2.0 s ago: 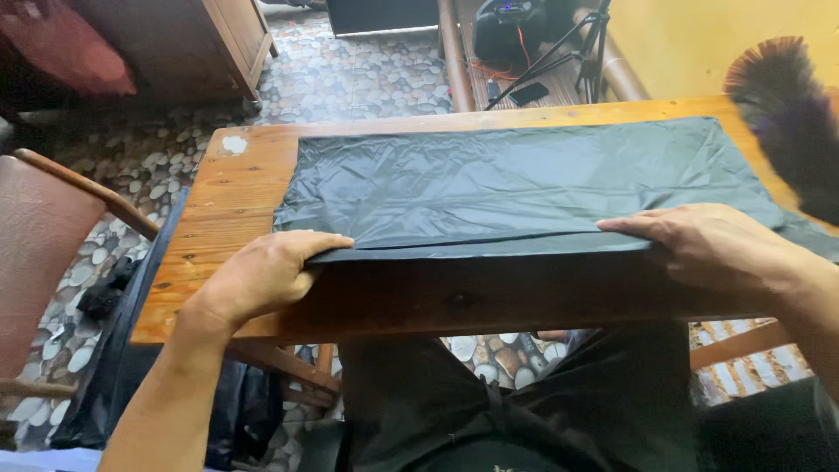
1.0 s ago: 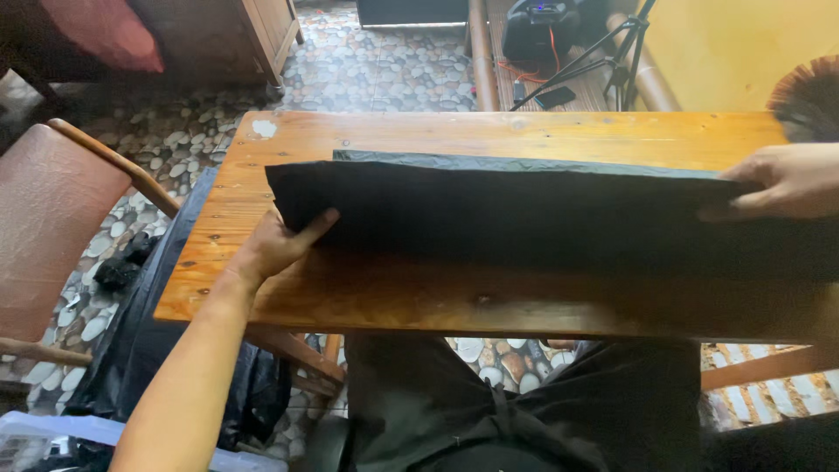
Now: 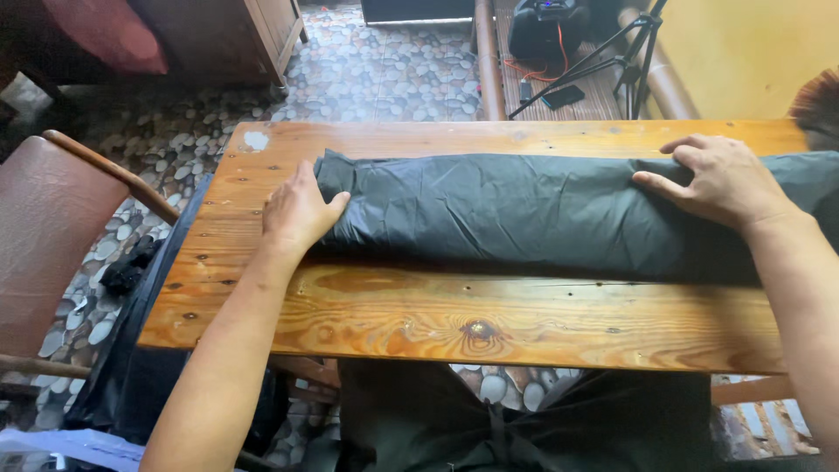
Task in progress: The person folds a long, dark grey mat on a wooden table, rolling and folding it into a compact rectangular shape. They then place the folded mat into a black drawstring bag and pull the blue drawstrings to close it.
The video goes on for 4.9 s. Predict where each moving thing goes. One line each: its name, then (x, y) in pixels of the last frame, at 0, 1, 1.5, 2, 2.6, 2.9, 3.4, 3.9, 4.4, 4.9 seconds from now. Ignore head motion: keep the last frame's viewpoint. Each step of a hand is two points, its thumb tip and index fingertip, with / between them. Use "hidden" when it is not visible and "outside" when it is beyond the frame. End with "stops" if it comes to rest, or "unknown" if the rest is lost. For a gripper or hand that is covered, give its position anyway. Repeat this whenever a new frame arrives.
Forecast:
dark grey fabric mat: (570, 216) (568, 217) (570, 218) (557, 222) (558, 223) (559, 222) (559, 219) (551, 219) (553, 220) (567, 212)
left hand: (347, 195)/(313, 182) (461, 174)/(447, 158) (532, 180)/(504, 165) (519, 168)/(498, 167) (514, 168)/(499, 169) (514, 169)/(499, 168) (515, 167)/(503, 167) (514, 167)/(501, 168) (516, 167)/(502, 167) (515, 162)/(501, 157)
right hand: (639, 181)/(666, 159) (629, 170)/(651, 161) (637, 165)/(644, 171) (696, 160)/(711, 179) (703, 160)/(713, 174) (703, 150)/(712, 158) (609, 207)/(612, 176) (736, 186)/(750, 166) (736, 169)/(769, 142) (528, 203)/(528, 175)

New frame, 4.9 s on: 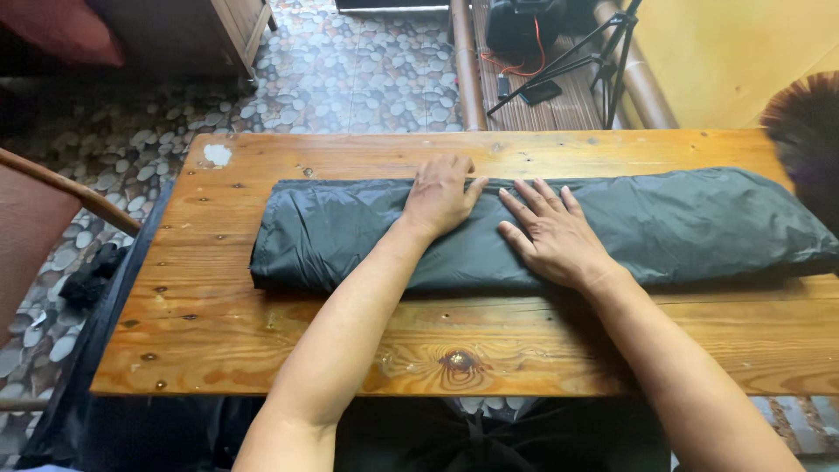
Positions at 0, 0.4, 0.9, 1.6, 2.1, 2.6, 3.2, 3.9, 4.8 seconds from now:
dark grey fabric mat: (540, 233) (541, 233) (537, 235) (538, 230) (530, 232) (521, 233) (533, 231) stops
left hand: (487, 182)/(473, 174) (386, 226)/(362, 194) (349, 210)/(338, 185) (446, 228)/(428, 190) (445, 229)/(426, 192) (444, 228)/(427, 190) (445, 229)/(427, 191) (385, 222)/(365, 186) (345, 217)/(331, 186)
right hand: (500, 226)/(500, 195) (499, 226)/(498, 195) (498, 225)/(498, 196) (509, 218)/(502, 193) (591, 209)/(604, 184) (670, 203)/(687, 182) (649, 194)/(664, 160) (452, 227)/(455, 198) (362, 232)/(368, 197)

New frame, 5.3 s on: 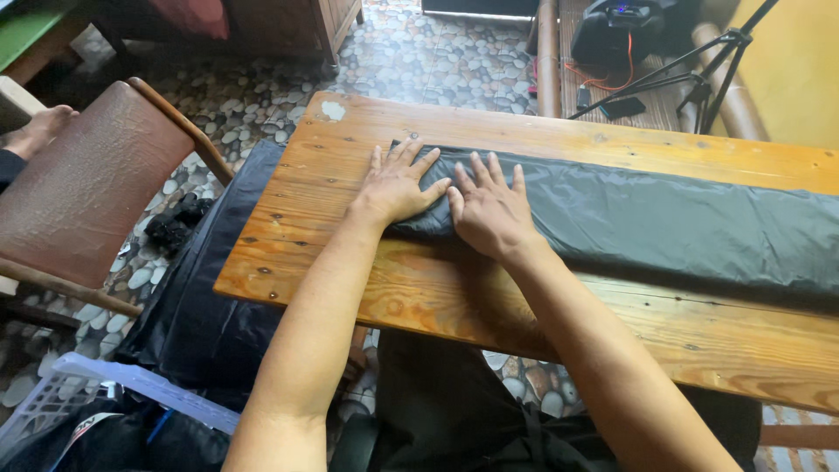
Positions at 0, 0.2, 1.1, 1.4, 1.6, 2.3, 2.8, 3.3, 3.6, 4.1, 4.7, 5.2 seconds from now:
dark grey fabric mat: (627, 220) (623, 221) (623, 221) (625, 221) (625, 221) (627, 220) (636, 219) (645, 220) (647, 219) (647, 218) (656, 217) (664, 220)
left hand: (450, 180)/(436, 154) (449, 176)/(438, 154) (389, 189)/(351, 198) (430, 196)/(408, 196) (454, 200)/(397, 178) (450, 213)/(425, 176) (458, 228)/(456, 178) (461, 230)/(479, 192) (477, 248)/(496, 200) (481, 245)/(501, 210) (481, 256)/(490, 199) (520, 162)/(511, 154)
right hand: (448, 190)/(457, 168) (449, 193)/(456, 166) (443, 193)/(458, 167) (448, 190)/(457, 166) (452, 191)/(459, 167) (456, 196)/(459, 165) (489, 161)/(476, 159) (491, 149)/(504, 148) (509, 153)/(526, 127) (517, 160)/(510, 132) (483, 187)/(491, 170) (499, 191)/(495, 159)

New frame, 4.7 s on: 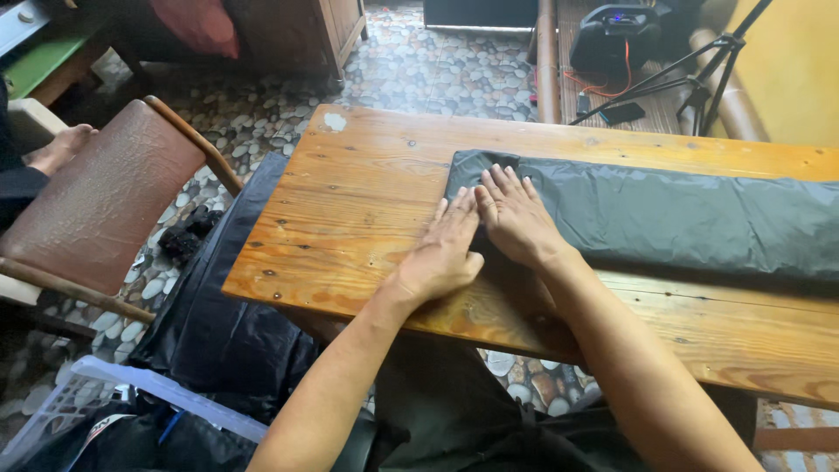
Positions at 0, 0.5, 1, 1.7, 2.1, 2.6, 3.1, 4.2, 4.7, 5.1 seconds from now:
dark grey fabric mat: (642, 215) (651, 218) (650, 218) (656, 220) (659, 220) (664, 222) (665, 222) (674, 225) (680, 225) (680, 228)
left hand: (475, 256)/(483, 202) (510, 166)/(505, 160) (519, 191)/(507, 173) (517, 189)/(506, 173) (509, 185)/(505, 168) (482, 182)/(454, 174) (486, 190)/(455, 189) (521, 201)/(479, 186) (494, 213)/(459, 174) (507, 220)/(467, 170)
right hand: (476, 191)/(485, 175) (492, 195)/(488, 165) (544, 190)/(544, 165) (538, 198)/(534, 168) (526, 214)/(513, 184) (524, 214)/(510, 194) (527, 212)/(511, 191) (528, 217)/(506, 185) (521, 208)/(512, 174) (521, 197)/(506, 166)

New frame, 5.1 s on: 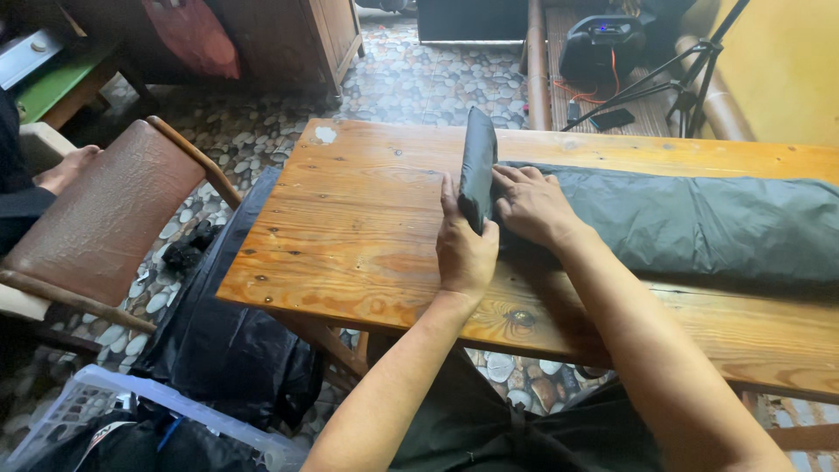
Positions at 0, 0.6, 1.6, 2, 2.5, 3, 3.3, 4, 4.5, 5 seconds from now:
dark grey fabric mat: (649, 223) (657, 221) (666, 230) (667, 235) (679, 235) (687, 238) (686, 234) (698, 233) (697, 232) (687, 232)
left hand: (484, 220)/(444, 174) (503, 244)/(497, 178) (489, 244)/(491, 196) (491, 245)/(499, 201) (486, 242)/(502, 202) (493, 260)/(503, 205) (551, 199)/(541, 186) (557, 223)/(546, 193) (569, 222)/(557, 192) (515, 179)/(512, 167)
right hand: (500, 199)/(486, 170) (498, 200)/(501, 183) (539, 185)/(552, 159) (538, 198)/(539, 175) (533, 209)/(541, 186) (538, 212)/(544, 191) (550, 205)/(543, 186) (603, 228)/(617, 198) (595, 229)/(599, 217) (557, 256)/(560, 209)

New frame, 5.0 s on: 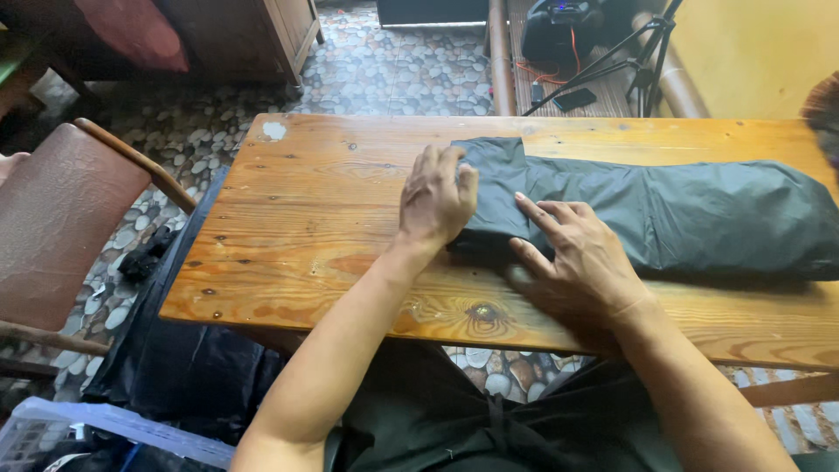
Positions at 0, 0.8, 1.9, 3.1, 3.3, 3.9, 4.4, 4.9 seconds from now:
dark grey fabric mat: (640, 216) (640, 217) (646, 213) (642, 212) (641, 213) (635, 218) (619, 216) (607, 215)
left hand: (468, 170)/(466, 157) (460, 242)/(442, 189) (455, 236)/(458, 198) (520, 197)/(503, 168) (524, 200)/(522, 164) (535, 206)/(528, 171) (576, 211)/(558, 177) (580, 208)/(559, 176)
right hand: (515, 248)/(516, 199) (519, 223)/(520, 188) (516, 239)/(514, 203) (526, 240)/(521, 211) (523, 244)/(519, 214) (615, 213)/(632, 187) (672, 192)/(690, 173) (677, 198)/(694, 181)

